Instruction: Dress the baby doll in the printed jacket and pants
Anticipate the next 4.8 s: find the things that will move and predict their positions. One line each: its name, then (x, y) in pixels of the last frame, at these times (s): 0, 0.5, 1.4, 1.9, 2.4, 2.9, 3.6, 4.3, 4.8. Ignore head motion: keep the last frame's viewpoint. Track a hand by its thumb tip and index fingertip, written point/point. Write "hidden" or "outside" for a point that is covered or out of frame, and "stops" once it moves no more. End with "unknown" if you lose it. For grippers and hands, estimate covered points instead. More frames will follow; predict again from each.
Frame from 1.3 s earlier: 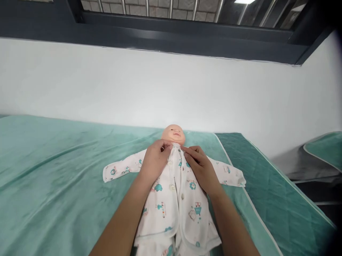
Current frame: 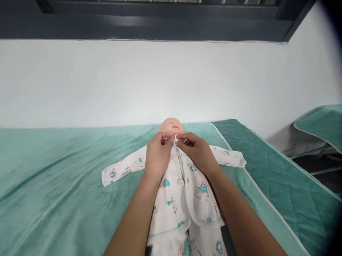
left hand: (173, 138)/(174, 136) (177, 141)/(176, 136) (173, 146)/(175, 136) (173, 144)/(174, 138) (171, 143)/(179, 139) (170, 141)/(177, 137) (179, 159)/(178, 164) (180, 159)/(180, 163) (181, 160)/(179, 160)
right hand: (178, 143)/(176, 140) (178, 146)/(177, 142) (182, 144)/(179, 146) (185, 144)/(179, 144) (186, 144)/(179, 144) (185, 149)/(177, 145) (186, 161)/(186, 164) (186, 164)/(184, 160) (185, 167)/(184, 160)

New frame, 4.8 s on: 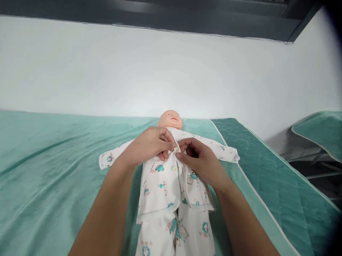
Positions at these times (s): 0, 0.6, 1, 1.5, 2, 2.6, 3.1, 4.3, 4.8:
left hand: (176, 146)/(174, 147) (177, 148)/(176, 145) (175, 146)/(175, 141) (173, 146)/(175, 141) (173, 147)/(176, 144) (173, 149)/(175, 144) (174, 151)/(173, 156) (171, 151)/(170, 159) (172, 149)/(176, 152)
right hand: (179, 153)/(178, 148) (175, 156)/(175, 149) (180, 152)/(175, 147) (180, 150)/(177, 146) (180, 154)/(176, 146) (180, 154)/(178, 150) (179, 154)/(178, 152) (179, 155)/(180, 156) (178, 148)/(181, 154)

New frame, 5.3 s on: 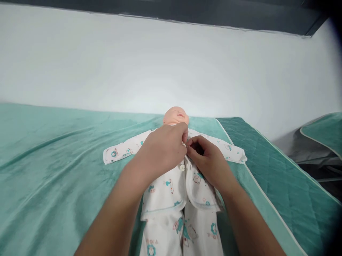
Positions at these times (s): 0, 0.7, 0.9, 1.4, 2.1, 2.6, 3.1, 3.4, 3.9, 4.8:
left hand: (177, 145)/(181, 147) (186, 144)/(184, 143) (182, 141)/(184, 144) (180, 146)/(180, 151) (189, 142)/(188, 145) (186, 140)/(184, 142) (185, 140)/(183, 141) (186, 142)/(183, 141) (184, 145)/(181, 144) (186, 146)/(180, 145)
right hand: (187, 147)/(187, 150) (185, 147)/(186, 149) (184, 147)/(186, 149) (184, 150)/(186, 152) (191, 145)/(191, 149) (195, 140)/(194, 148) (190, 142)/(187, 140) (187, 144)/(183, 142) (185, 149)/(183, 145) (182, 156)/(181, 150)

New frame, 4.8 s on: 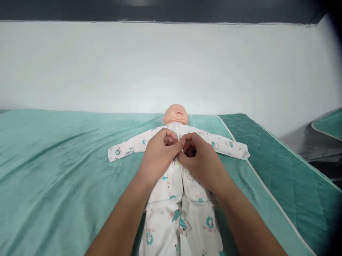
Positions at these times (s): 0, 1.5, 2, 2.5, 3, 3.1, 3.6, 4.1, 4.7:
left hand: (184, 142)/(178, 142) (180, 142)/(176, 137) (178, 145)/(177, 137) (179, 159)/(176, 162) (182, 167)/(178, 168) (182, 165)/(177, 167) (182, 164)/(177, 162) (185, 165)/(179, 168) (179, 167)/(179, 168)
right hand: (180, 152)/(179, 146) (179, 153)/(177, 139) (180, 147)/(178, 144) (179, 159)/(181, 146) (184, 162)/(199, 172) (183, 162)/(196, 173) (178, 159)/(190, 173) (183, 148)/(186, 158) (178, 166)/(182, 160)

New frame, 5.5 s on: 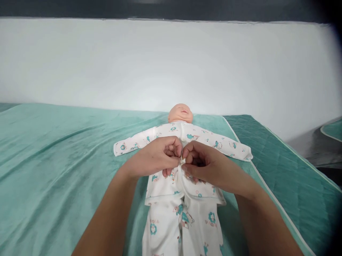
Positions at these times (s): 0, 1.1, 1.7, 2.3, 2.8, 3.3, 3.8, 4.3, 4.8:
left hand: (173, 163)/(178, 157) (181, 160)/(183, 156) (181, 160)/(184, 156) (180, 158)/(180, 154) (181, 159)/(179, 154) (184, 165)/(182, 163) (185, 164)/(182, 166) (183, 162)/(186, 161) (186, 165)/(183, 163)
right hand: (186, 167)/(185, 162) (188, 161)/(188, 159) (191, 166)/(190, 160) (191, 164)/(190, 160) (183, 165)/(186, 161) (185, 163)/(188, 162) (185, 160)/(188, 161) (181, 165)/(190, 161) (181, 157)/(190, 162)

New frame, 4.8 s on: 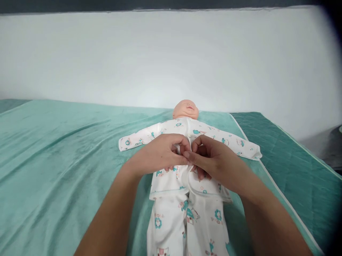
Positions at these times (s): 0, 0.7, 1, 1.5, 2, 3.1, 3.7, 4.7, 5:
left hand: (191, 161)/(188, 158) (191, 160)/(191, 159) (188, 160)/(191, 160) (192, 154)/(193, 156) (192, 154)/(191, 155) (197, 152)/(192, 154) (197, 159)/(191, 154) (187, 158)/(192, 149) (188, 156)/(190, 149)
right hand: (186, 153)/(195, 158) (190, 157)/(195, 150) (191, 159)/(202, 164) (192, 156)/(203, 166) (192, 152)/(200, 166) (193, 153)/(198, 152) (189, 149)/(195, 150) (189, 151)/(195, 152) (189, 155)/(194, 153)

